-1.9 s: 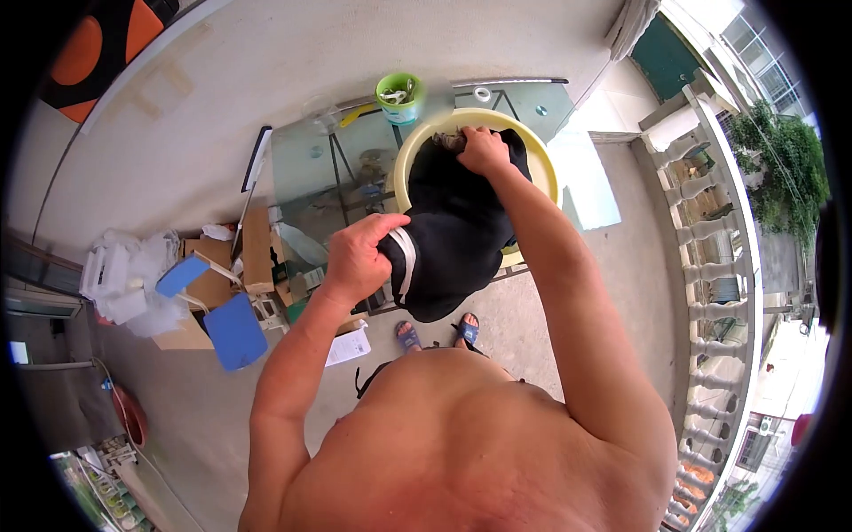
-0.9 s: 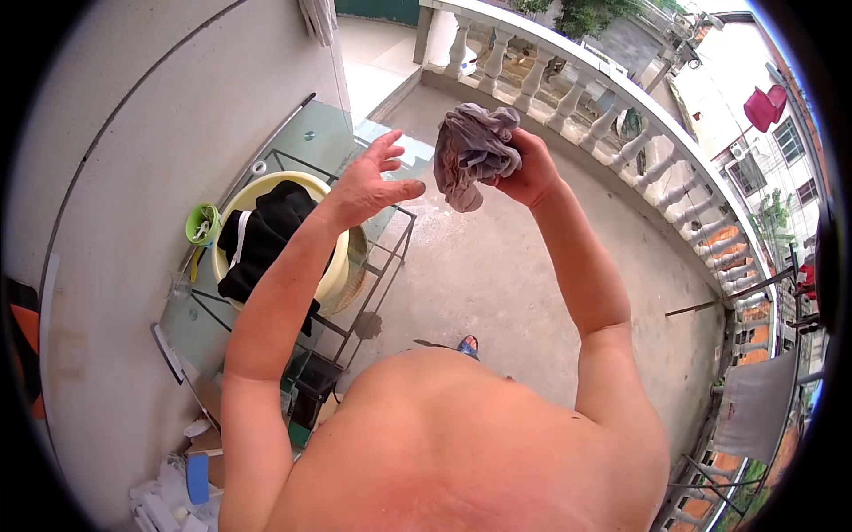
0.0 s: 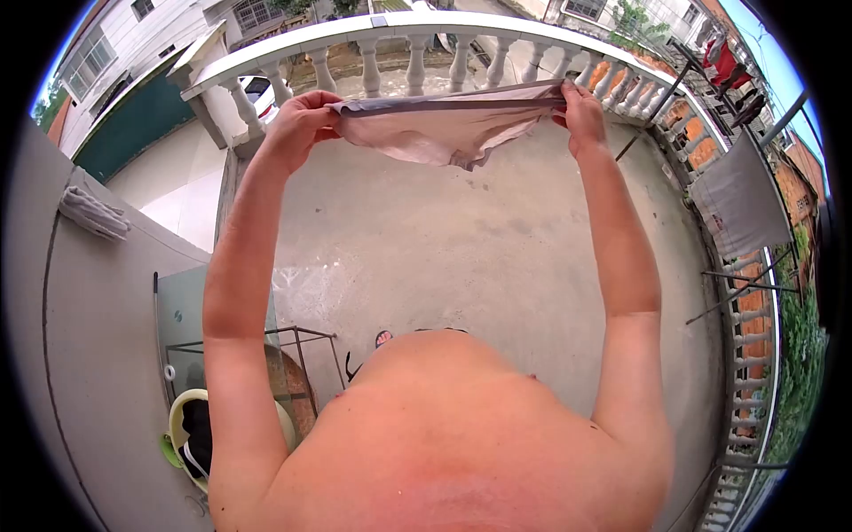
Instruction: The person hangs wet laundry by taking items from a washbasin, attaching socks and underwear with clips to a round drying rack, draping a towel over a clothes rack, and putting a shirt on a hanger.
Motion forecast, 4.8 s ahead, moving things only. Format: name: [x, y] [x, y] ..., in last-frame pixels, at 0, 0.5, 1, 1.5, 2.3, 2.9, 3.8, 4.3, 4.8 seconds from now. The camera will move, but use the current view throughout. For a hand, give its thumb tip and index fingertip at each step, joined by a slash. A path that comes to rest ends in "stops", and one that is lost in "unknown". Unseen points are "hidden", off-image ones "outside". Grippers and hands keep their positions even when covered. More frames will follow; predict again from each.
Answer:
mauve underwear: [450, 128] [526, 119] [604, 108] [634, 117] [658, 113] [668, 107] [678, 98] [696, 100] [680, 54]
left hand: [341, 108]/[343, 104] [451, 63]/[454, 63] [536, 19]/[535, 17] [597, 58]/[596, 53] [617, 33]/[623, 37] [621, 19]/[627, 23] [633, 15]/[632, 19] [696, 37]/[696, 40] [697, 17]/[696, 20]
right hand: [565, 80]/[555, 85] [647, 87]/[640, 88] [699, 121]/[696, 129] [721, 136]/[718, 130] [736, 141]/[734, 151] [749, 151]/[748, 154] [757, 161]/[754, 160] [746, 97]/[742, 97] [696, 31]/[695, 31]

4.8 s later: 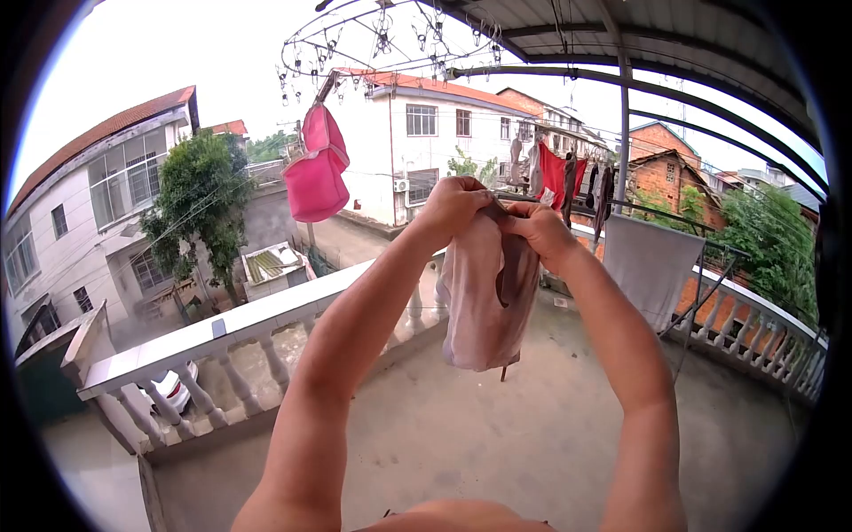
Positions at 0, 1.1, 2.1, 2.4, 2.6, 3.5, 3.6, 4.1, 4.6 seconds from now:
mauve underwear: [489, 286] [353, 161] [364, 177] [378, 181] [374, 184] [363, 182] [364, 182] [365, 175] [363, 171]
round wire drying rack with clips: [389, 37] [408, 37] [403, 69] [394, 72] [393, 70] [388, 70] [390, 69] [393, 66] [389, 53]
left hand: [489, 193]/[490, 198] [378, 42]/[350, 36] [362, 62]/[358, 73] [346, 70]/[345, 81] [340, 76]/[342, 81] [345, 72]/[339, 83] [348, 71]/[340, 83] [347, 70]/[340, 83] [314, 60]/[306, 72]
right hand: [497, 222]/[496, 222] [374, 74]/[368, 74] [361, 97]/[356, 100] [358, 103]/[353, 102] [353, 106]/[349, 104] [342, 107]/[338, 106] [341, 106]/[338, 106] [346, 93]/[345, 92] [429, 113]/[419, 111]

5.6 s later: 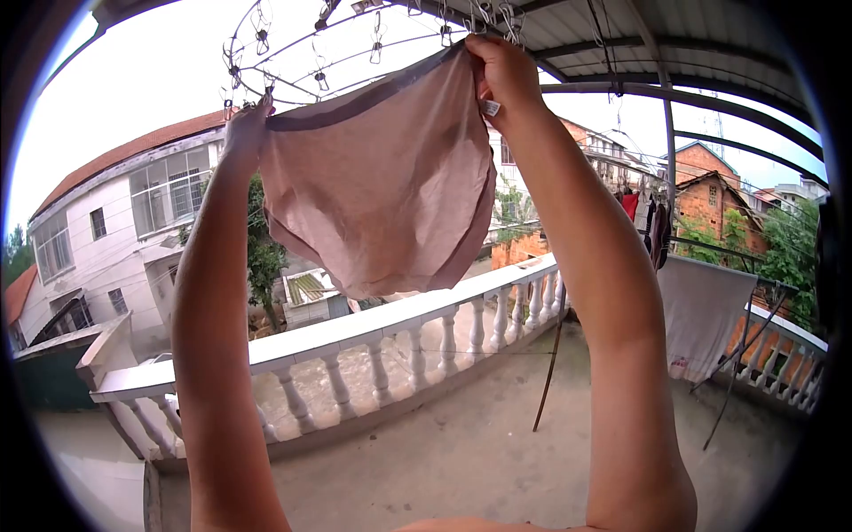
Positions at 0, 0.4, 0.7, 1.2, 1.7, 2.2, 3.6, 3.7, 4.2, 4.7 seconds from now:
mauve underwear: [379, 180] [395, 187] [404, 193] [406, 199] [406, 197] [407, 195] [413, 185] [413, 185] hidden hidden
round wire drying rack with clips: [373, 40] [379, 49] [379, 57] [387, 65] [377, 68] [365, 64] hidden hidden hidden hidden
left hand: [270, 98]/[270, 115] [395, 106]/[379, 109] [469, 75]/[436, 70] [456, 72]/[440, 83] [456, 80]/[447, 95] [456, 79]/[448, 91] [340, 343]/[334, 310] [312, 460]/[303, 441] unknown
right hand: [469, 43]/[464, 45] [463, 91]/[461, 93] [448, 104]/[447, 98] [452, 117]/[449, 113] [459, 121]/[452, 116] [461, 110]/[460, 104] [490, 258]/[484, 263] [488, 338]/[485, 343] outside outside

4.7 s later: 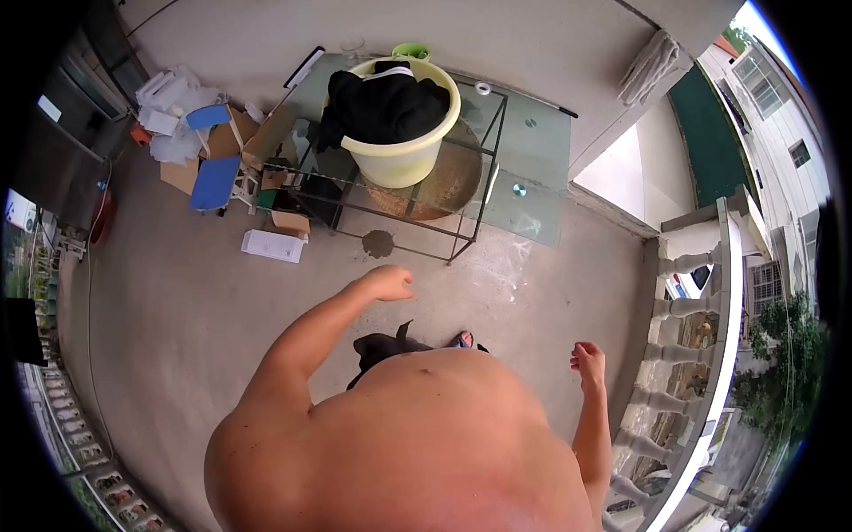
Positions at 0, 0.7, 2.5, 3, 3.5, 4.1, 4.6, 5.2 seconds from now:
black shorts with white drawstring: [386, 104] [378, 101] hidden [68, 321] [93, 289] [71, 270] [61, 243] [46, 230]
left hand: [407, 299]/[407, 285] [311, 290]/[306, 285] unknown
right hand: [576, 345]/[574, 345] [389, 72]/[412, 62] unknown

